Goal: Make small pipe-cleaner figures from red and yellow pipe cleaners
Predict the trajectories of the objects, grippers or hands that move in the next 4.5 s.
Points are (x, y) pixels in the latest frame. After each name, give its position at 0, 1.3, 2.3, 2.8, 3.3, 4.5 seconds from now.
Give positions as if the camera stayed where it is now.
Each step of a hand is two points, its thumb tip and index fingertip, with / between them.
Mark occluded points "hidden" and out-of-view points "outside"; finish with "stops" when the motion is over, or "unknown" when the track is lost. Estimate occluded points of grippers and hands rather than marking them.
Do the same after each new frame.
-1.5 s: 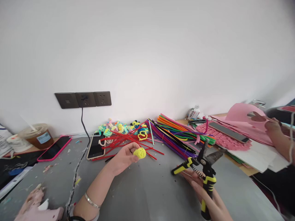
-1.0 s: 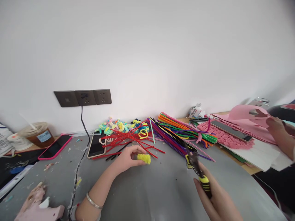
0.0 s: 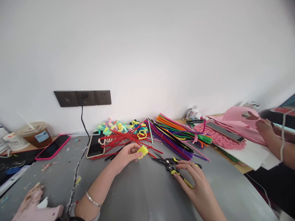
black and yellow wire stripper pliers: (174, 167) (182, 173) (181, 171) hidden hidden (170, 175)
yellow pipe-cleaner figure: (143, 151) (148, 159) (144, 161) (145, 162) (145, 163) (143, 164)
left hand: (145, 153)/(141, 152) (151, 162)/(147, 159) (147, 164)/(145, 161) (147, 165)/(145, 162) (147, 167)/(145, 162) (146, 171)/(146, 165)
right hand: (176, 172)/(176, 169) (152, 162)/(151, 159) (192, 195)/(188, 189) unknown

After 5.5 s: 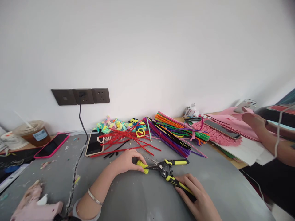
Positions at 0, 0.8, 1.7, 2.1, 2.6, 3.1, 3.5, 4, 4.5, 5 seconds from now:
left hand: (147, 173)/(146, 166) (144, 164)/(141, 159) (142, 176)/(141, 163) (143, 176)/(134, 167) (144, 173)/(135, 166) (146, 174)/(140, 169) (144, 159)/(137, 165) (139, 151)/(134, 158) (132, 145)/(131, 148) (124, 140)/(126, 140)
right hand: (178, 185)/(174, 181) (177, 186)/(175, 177) (174, 184)/(174, 182) (174, 182)/(174, 182) (175, 183)/(174, 183) (175, 183)/(174, 182) (175, 184)/(176, 177) (176, 184)/(177, 177) (185, 179)/(184, 175) (157, 140)/(156, 141)

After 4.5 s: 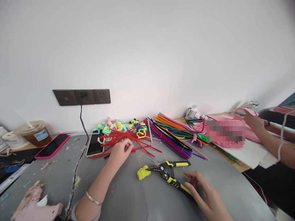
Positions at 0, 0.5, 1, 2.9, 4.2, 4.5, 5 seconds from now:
red pipe cleaner: hidden (133, 139) (134, 139) hidden (176, 125) (169, 129) (168, 131)
left hand: (132, 146)/(132, 149) (125, 141)/(127, 141) (133, 154)/(134, 152) (131, 152)/(131, 152) (135, 141)/(132, 141) (137, 142)/(135, 142) (137, 142)/(136, 143)
right hand: (187, 182)/(186, 178) (158, 141)/(157, 143) (157, 138)/(155, 141) unknown

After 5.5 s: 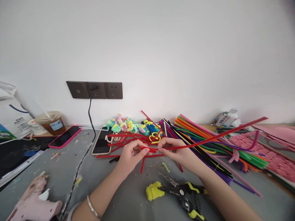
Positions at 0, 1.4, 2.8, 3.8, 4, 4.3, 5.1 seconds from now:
red pipe cleaner: (199, 144) (207, 152) (183, 146) (186, 145) (191, 149) (193, 148) (188, 140)
left hand: (149, 148)/(147, 151) (151, 152)/(151, 152) (156, 158)/(154, 162) (153, 154)/(152, 157) (153, 154)/(152, 159) (153, 153)/(151, 161) (157, 161)/(153, 163)
right hand: (158, 148)/(160, 152) (158, 153)/(161, 158) (163, 165)/(164, 168) (155, 156)/(157, 158) (155, 157)/(158, 159) (156, 155)/(156, 156) (161, 148)/(168, 149)

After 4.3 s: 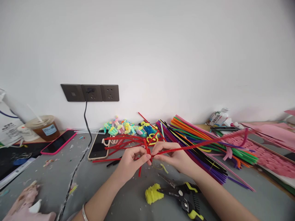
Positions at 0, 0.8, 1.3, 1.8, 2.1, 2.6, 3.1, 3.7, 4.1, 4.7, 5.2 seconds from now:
red pipe cleaner: (190, 147) (184, 140) (182, 144) (173, 143) (180, 146) (183, 151) (182, 156) (172, 146) (168, 144) (174, 148) (177, 147)
left hand: (151, 155)/(150, 163) (155, 163)/(152, 165) (149, 155)/(150, 153) (147, 152)/(148, 154) (146, 148)/(145, 149) (149, 150)/(147, 151) (149, 150)/(149, 151) (151, 152)/(149, 153) (154, 157)/(150, 156) (151, 153)/(146, 151) (154, 155)/(152, 158)
right hand: (154, 156)/(154, 158) (158, 150)/(165, 150) (156, 149)/(166, 151) (155, 150)/(158, 150) (154, 150)/(157, 152) (154, 151)/(158, 155) (152, 157)/(155, 160) (154, 154)/(157, 157) (154, 156)/(157, 158) (154, 157)/(158, 159) (153, 158)/(156, 159)

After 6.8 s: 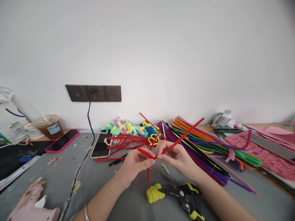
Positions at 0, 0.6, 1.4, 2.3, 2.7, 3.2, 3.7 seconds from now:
red pipe cleaner: (174, 145) (175, 144) (145, 151) (168, 138) (168, 140) (174, 150) (169, 142)
left hand: (157, 159)/(154, 159) (156, 158)/(154, 162) (162, 176)/(157, 178) (155, 156)/(155, 162) (154, 157)/(154, 162) (150, 151)/(146, 158) (154, 161)/(148, 166)
right hand: (157, 156)/(159, 157) (157, 157)/(160, 160) (155, 170)/(155, 172) (155, 154)/(157, 154) (155, 154)/(157, 155) (152, 159)/(157, 162) (155, 159)/(157, 161)

